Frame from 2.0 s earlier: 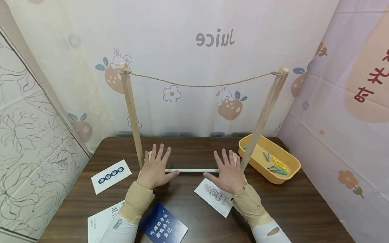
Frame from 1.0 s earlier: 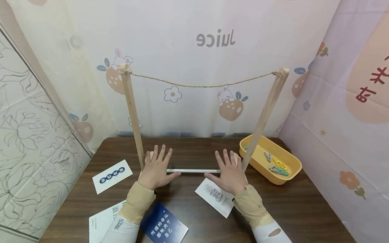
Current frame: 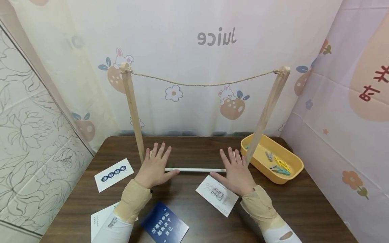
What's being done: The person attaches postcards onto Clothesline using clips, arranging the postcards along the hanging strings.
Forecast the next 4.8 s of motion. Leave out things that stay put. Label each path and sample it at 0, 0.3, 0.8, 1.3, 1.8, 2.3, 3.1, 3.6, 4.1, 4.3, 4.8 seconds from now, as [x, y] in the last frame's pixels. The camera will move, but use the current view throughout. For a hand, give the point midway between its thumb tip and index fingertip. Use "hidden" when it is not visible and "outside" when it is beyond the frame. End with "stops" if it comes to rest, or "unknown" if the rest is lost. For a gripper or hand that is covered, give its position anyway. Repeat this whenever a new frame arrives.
left hand: [179, 160] [178, 159] [176, 157] [174, 154] [167, 152] [159, 155] [142, 146] [139, 138] [144, 135] stops
right hand: [223, 163] [224, 163] [228, 161] [235, 158] [240, 155] [248, 153] [264, 147] [266, 141] [263, 139] [262, 139] [258, 143]

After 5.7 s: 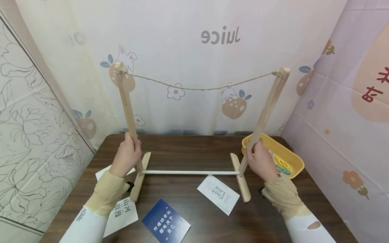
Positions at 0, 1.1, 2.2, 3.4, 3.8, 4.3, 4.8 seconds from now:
yellow plastic tray of clips: [274, 158] [274, 158] [273, 159] [271, 166] [268, 171] stops
right hand: [256, 144] [263, 149] [265, 160] [259, 161] [253, 167] [254, 164] [262, 157]

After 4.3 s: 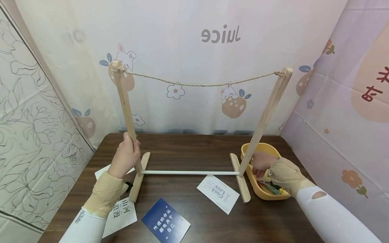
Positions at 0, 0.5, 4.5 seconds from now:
left hand: [140, 140] [140, 140] [131, 210]
right hand: [254, 163] [261, 156] unknown

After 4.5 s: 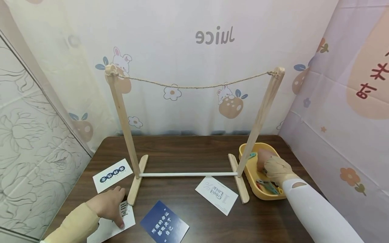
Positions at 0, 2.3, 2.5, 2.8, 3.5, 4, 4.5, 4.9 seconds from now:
white postcard with large black Chinese characters: [112, 222] [101, 211] [102, 210] [102, 209] [106, 197] [114, 185] [124, 181] [130, 176]
left hand: [128, 214] [116, 199] [117, 198] [116, 197] [118, 189] [124, 181] [134, 174] [138, 170]

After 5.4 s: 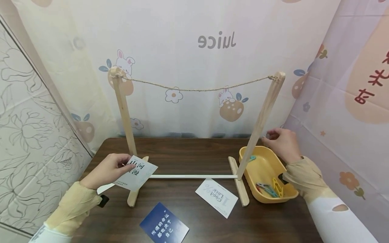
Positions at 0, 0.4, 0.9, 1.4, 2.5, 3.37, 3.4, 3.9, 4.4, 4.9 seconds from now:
white postcard with large black Chinese characters: [135, 173] [139, 167] [140, 161] [142, 157] [144, 150] [144, 143] [144, 143] [144, 140] [144, 137] [143, 134]
gray clothespin: [267, 136] [270, 131] [273, 127] [275, 124] [266, 123] [246, 120] [245, 120] [231, 118] [217, 117] [202, 115]
left hand: [140, 167] [141, 161] [141, 154] [142, 149] [144, 142] [143, 135] [143, 135] [143, 133] [142, 130] [142, 126]
right hand: [272, 137] [275, 131] [278, 127] [280, 124] [269, 124] [251, 121] [250, 121] [237, 119] [222, 117] [208, 116]

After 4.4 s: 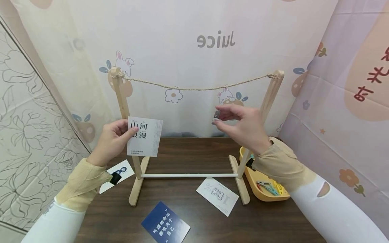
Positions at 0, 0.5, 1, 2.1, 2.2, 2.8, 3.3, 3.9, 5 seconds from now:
white postcard with large black Chinese characters: [145, 136] [143, 133] [142, 130] [138, 120] [137, 120] [134, 115] [135, 113] stops
gray clothespin: [216, 116] [202, 114] [188, 108] [169, 92] [166, 89] [156, 79] [149, 77] [141, 80] [140, 84]
left hand: [143, 129] [142, 125] [140, 121] [136, 111] [135, 111] [131, 105] [132, 102] [131, 100] [129, 100]
right hand: [222, 116] [208, 114] [196, 108] [177, 92] [175, 89] [166, 78] [158, 73] [149, 74] [146, 76]

